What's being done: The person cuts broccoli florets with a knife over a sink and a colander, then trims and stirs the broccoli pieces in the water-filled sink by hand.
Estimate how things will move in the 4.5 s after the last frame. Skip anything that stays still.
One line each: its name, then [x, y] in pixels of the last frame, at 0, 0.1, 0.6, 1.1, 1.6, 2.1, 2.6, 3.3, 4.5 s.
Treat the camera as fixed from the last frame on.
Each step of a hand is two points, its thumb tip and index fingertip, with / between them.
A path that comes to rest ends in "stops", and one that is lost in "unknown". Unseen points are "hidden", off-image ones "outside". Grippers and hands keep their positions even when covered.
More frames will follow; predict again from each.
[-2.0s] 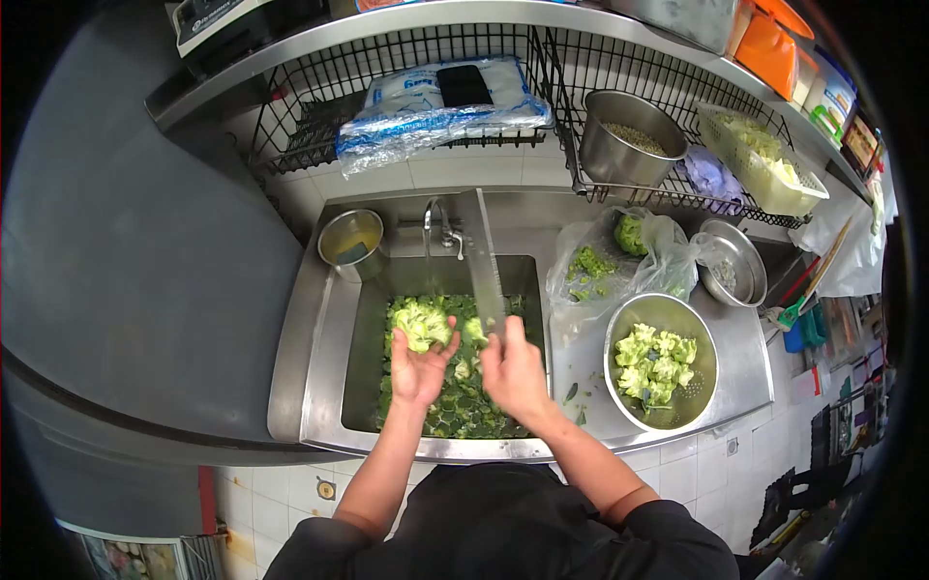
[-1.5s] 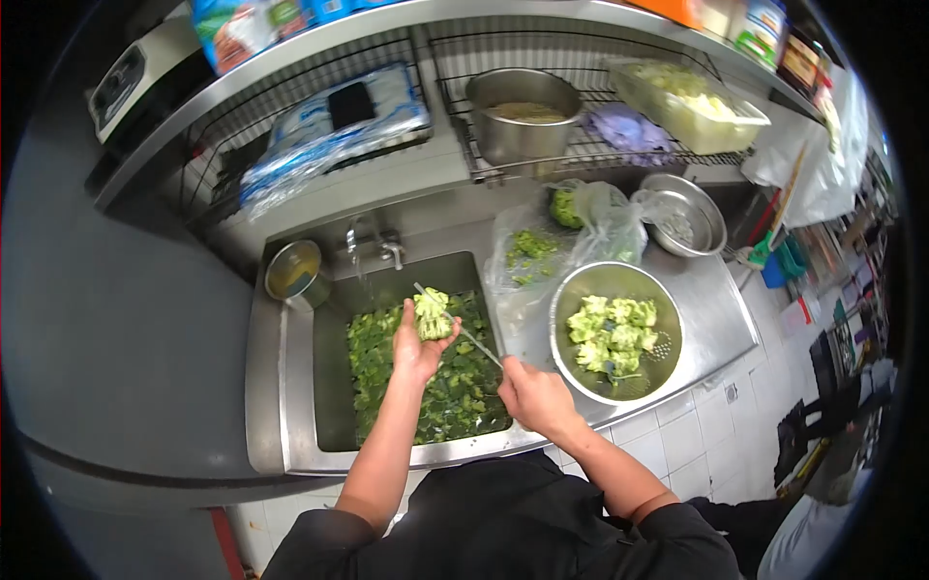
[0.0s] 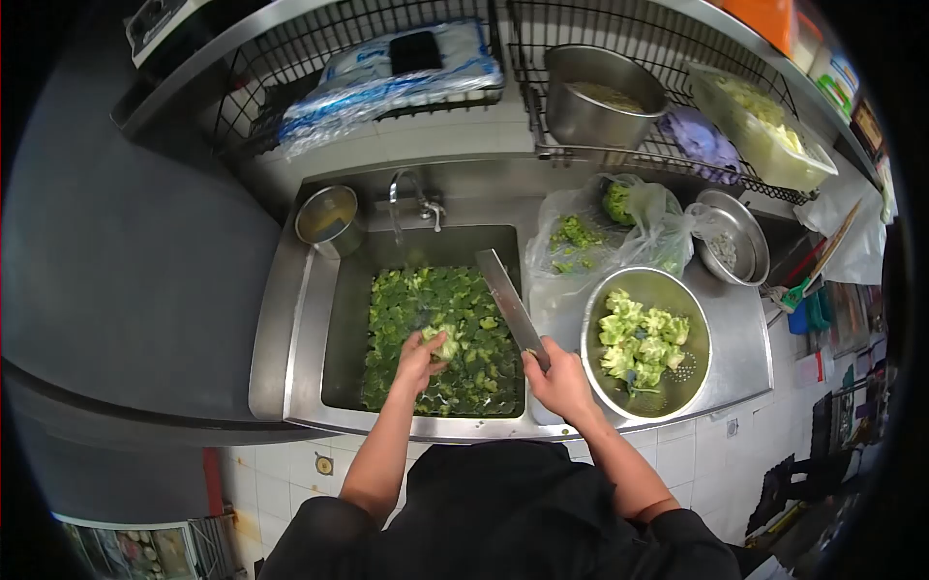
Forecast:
steel cleaver: [511, 307] [481, 304] [375, 296] [335, 318] [347, 302] [416, 252] [365, 265] [452, 273] [696, 344]
small broccoli head: [440, 341] [427, 330] [379, 311] [374, 302] [377, 306] [352, 304] [350, 291] [383, 304] hidden
large broccoli head: [618, 202] [618, 202] [618, 202] [618, 202] [618, 202] [618, 202] [618, 202] [618, 202] [568, 219]
left hand: [443, 333]/[436, 331] [424, 326]/[416, 315] [386, 321]/[382, 291] [367, 328]/[375, 288] [377, 328]/[381, 289] [357, 307]/[368, 281] [361, 304]/[353, 272] [374, 288]/[391, 283] [550, 207]/[540, 194]
right hand: [527, 355]/[534, 350] [499, 350]/[507, 339] [404, 337]/[407, 305] [387, 345]/[376, 298] [385, 334]/[387, 301] [419, 303]/[430, 284] [368, 326]/[380, 293] [432, 318]/[438, 312] [676, 382]/[677, 375]

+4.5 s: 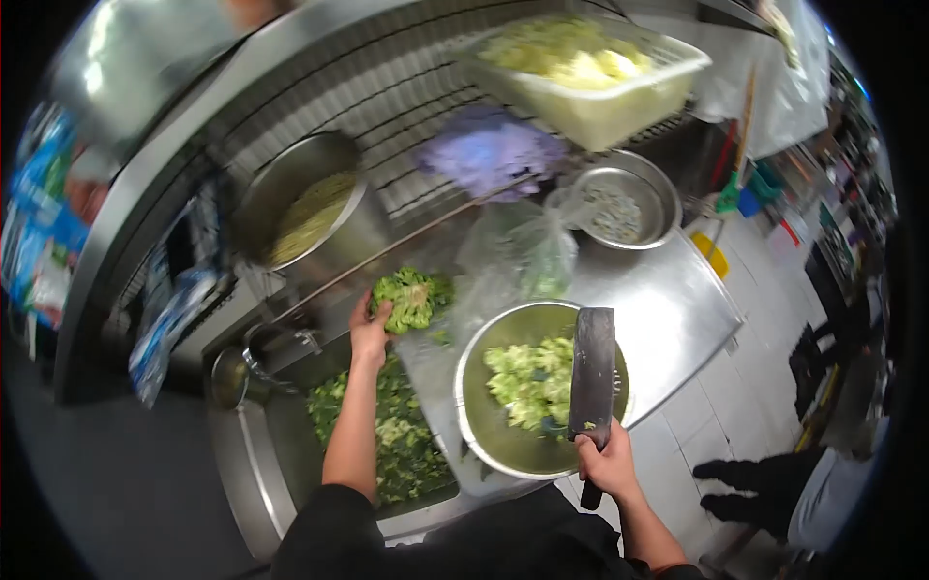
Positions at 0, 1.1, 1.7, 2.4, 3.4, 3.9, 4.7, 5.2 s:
steel cleaver: [592, 380] [241, 445] [239, 427] [225, 447] [236, 423] [218, 448] [248, 419] [229, 483]
large broccoli head: [409, 299] [251, 475] [234, 483] [248, 471] [240, 471] [235, 490] [213, 460] [252, 470]
left hand: [385, 297]/[374, 285] [240, 465]/[268, 441] [210, 461]/[249, 429] [236, 462]/[264, 438] [226, 466]/[250, 436] [221, 480]/[261, 438] [178, 446]/[218, 411] [231, 434]/[258, 421]
right hand: [578, 436]/[580, 424] [277, 498]/[270, 486] [273, 487]/[271, 480] [267, 496]/[254, 483] [266, 485]/[264, 471] [257, 493]/[249, 483] [273, 477]/[277, 474] [252, 526]/[237, 514]

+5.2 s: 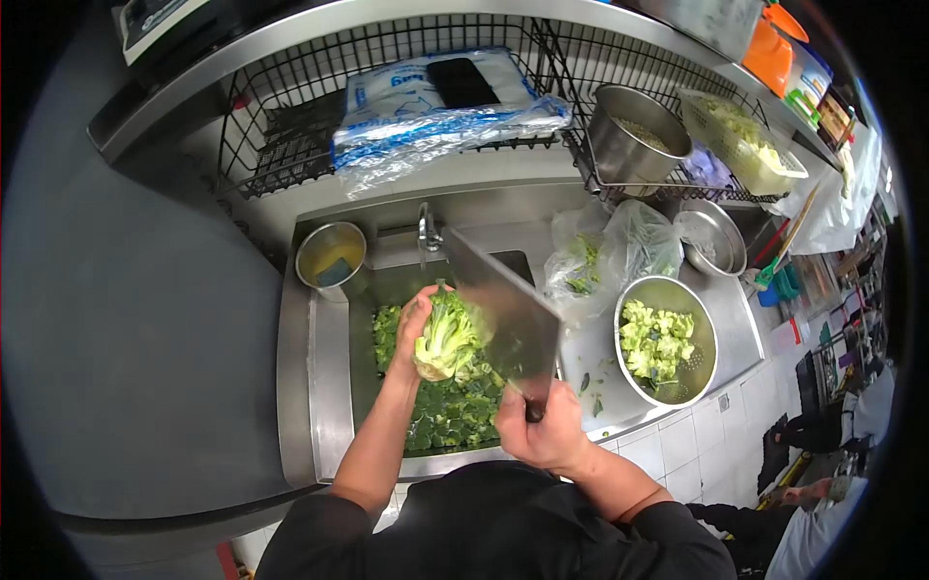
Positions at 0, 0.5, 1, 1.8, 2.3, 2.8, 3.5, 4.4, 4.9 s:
steel cleaver: [511, 319] [527, 250] [493, 262] [514, 265] [536, 288] [552, 273] [575, 348] [575, 332] [606, 346]
large broccoli head: [450, 335] [440, 334] [454, 346] [461, 353] [490, 387] [486, 392] [574, 387] [500, 333] [564, 306]
left hand: [413, 291]/[446, 288] [399, 286]/[446, 294] [397, 291]/[450, 299] [431, 278]/[476, 309] [481, 318]/[505, 335] [501, 371]/[505, 333] [592, 363]/[594, 328] [468, 305]/[494, 300] [536, 278]/[546, 288]
right hand: [500, 391]/[508, 364] [529, 348]/[541, 324] [506, 348]/[514, 333] [526, 354]/[533, 332] [509, 365]/[521, 348] [515, 340]/[514, 330] [628, 375]/[635, 354] [589, 382]/[594, 377] [614, 386]/[620, 374]

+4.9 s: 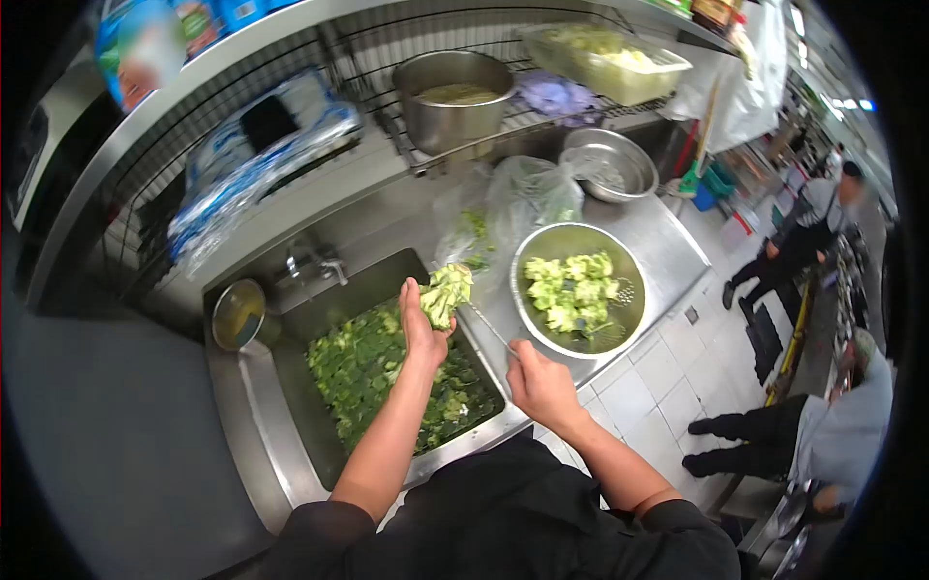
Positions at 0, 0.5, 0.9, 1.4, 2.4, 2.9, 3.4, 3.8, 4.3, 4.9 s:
steel cleaver: [488, 323] [570, 274] [573, 260] [490, 298] [350, 360] [369, 298] [368, 332] [346, 385] [345, 357] [380, 301]
large broccoli head: [446, 293] [557, 294] [557, 278] [411, 353] [360, 364] [353, 358] [362, 361] [376, 352] [370, 359] [335, 369]
left hand: [404, 276]/[423, 281] [531, 259]/[523, 256] [533, 259]/[537, 248] [404, 340]/[407, 336] [372, 372]/[335, 344] [358, 367]/[350, 341] [373, 377]/[347, 336] [386, 386]/[353, 343] [394, 377]/[375, 348] [350, 368]/[338, 342]
right hand: [511, 362]/[514, 347] [609, 327]/[609, 311] [595, 290]/[593, 281] [510, 337]/[515, 338] [391, 395]/[378, 347] [380, 366]/[385, 334] [417, 373]/[404, 342] [411, 389]/[388, 352] [398, 377]/[394, 349] [401, 359]/[393, 352]

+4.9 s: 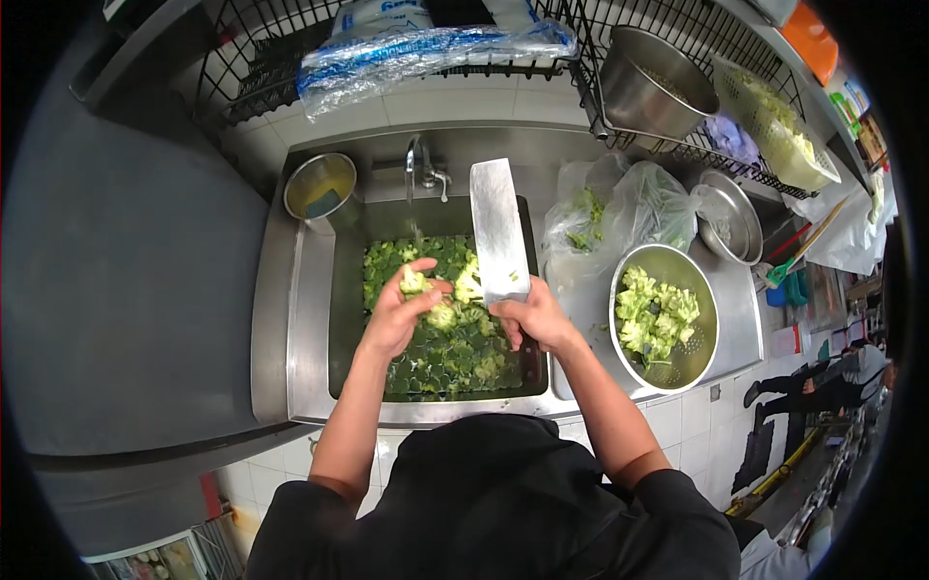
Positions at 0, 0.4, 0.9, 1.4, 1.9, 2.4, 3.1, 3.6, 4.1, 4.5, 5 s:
steel cleaver: [499, 238] [518, 244] [616, 299] [730, 325] [734, 321] [635, 288] [444, 231] [391, 226] [446, 218] [473, 241] [413, 224]
broccoli head: hidden hidden hidden [671, 240] [623, 226] [489, 230] [423, 283] [418, 285] [423, 277] [381, 256] [411, 278]
left hand: [436, 291]/[433, 258] [421, 287]/[403, 265] [452, 305]/[424, 288] [665, 231]/[659, 208] [628, 234]/[623, 200] [452, 216]/[491, 208] [396, 265]/[428, 260] [386, 278]/[425, 241] [389, 263]/[421, 244] [326, 246]/[376, 228] [370, 264]/[406, 225]
right hand: [494, 305]/[488, 294] [509, 303]/[507, 298] [602, 348]/[607, 340] [714, 356]/[711, 356] [721, 349]/[718, 348] [630, 340]/[633, 324] [450, 310]/[457, 285] [431, 312]/[432, 286] [459, 298]/[465, 276] [474, 311]/[480, 291] [437, 311]/[443, 285]

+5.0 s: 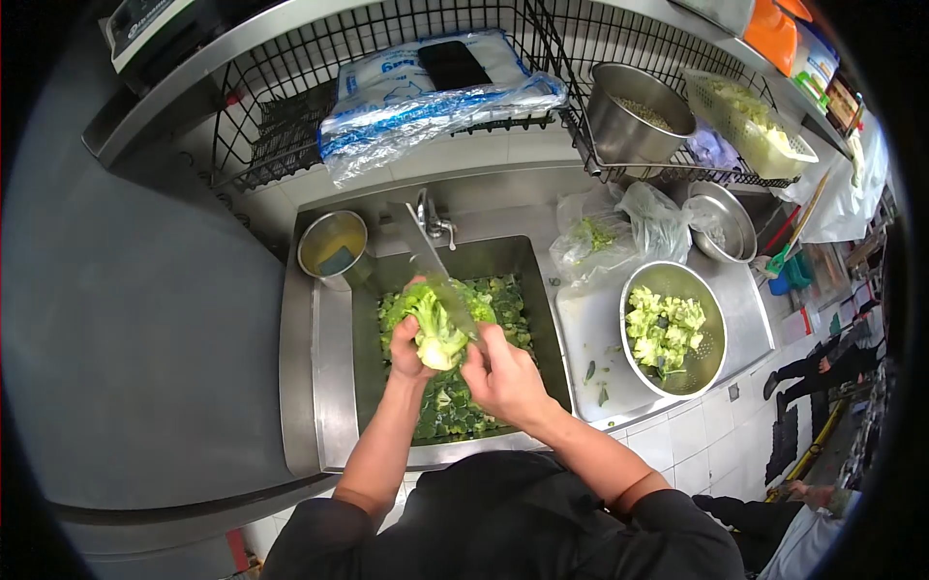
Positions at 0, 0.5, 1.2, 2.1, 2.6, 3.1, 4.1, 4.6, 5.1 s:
steel cleaver: [438, 275] [497, 264] [476, 279] [422, 297] [431, 287] [536, 271] [546, 341] [562, 348] [665, 310]
broccoli head: [438, 325] [448, 342] [451, 336] [441, 346] [452, 351] [460, 338] [470, 365] [543, 304] [644, 327]
left hand: [401, 315]/[428, 277] [402, 332]/[466, 296] [415, 337]/[470, 288] [401, 316]/[456, 290] [435, 266]/[496, 306] [414, 306]/[471, 292] [450, 355]/[460, 350] [513, 300]/[534, 306] [636, 296]/[641, 306]
right hand: [468, 352]/[471, 328] [498, 376]/[507, 347] [492, 359]/[502, 336] [474, 370]/[473, 343] [483, 363]/[486, 336] [515, 366]/[531, 336] [569, 391]/[574, 374] [607, 385]/[607, 370] [680, 350]/[682, 338]

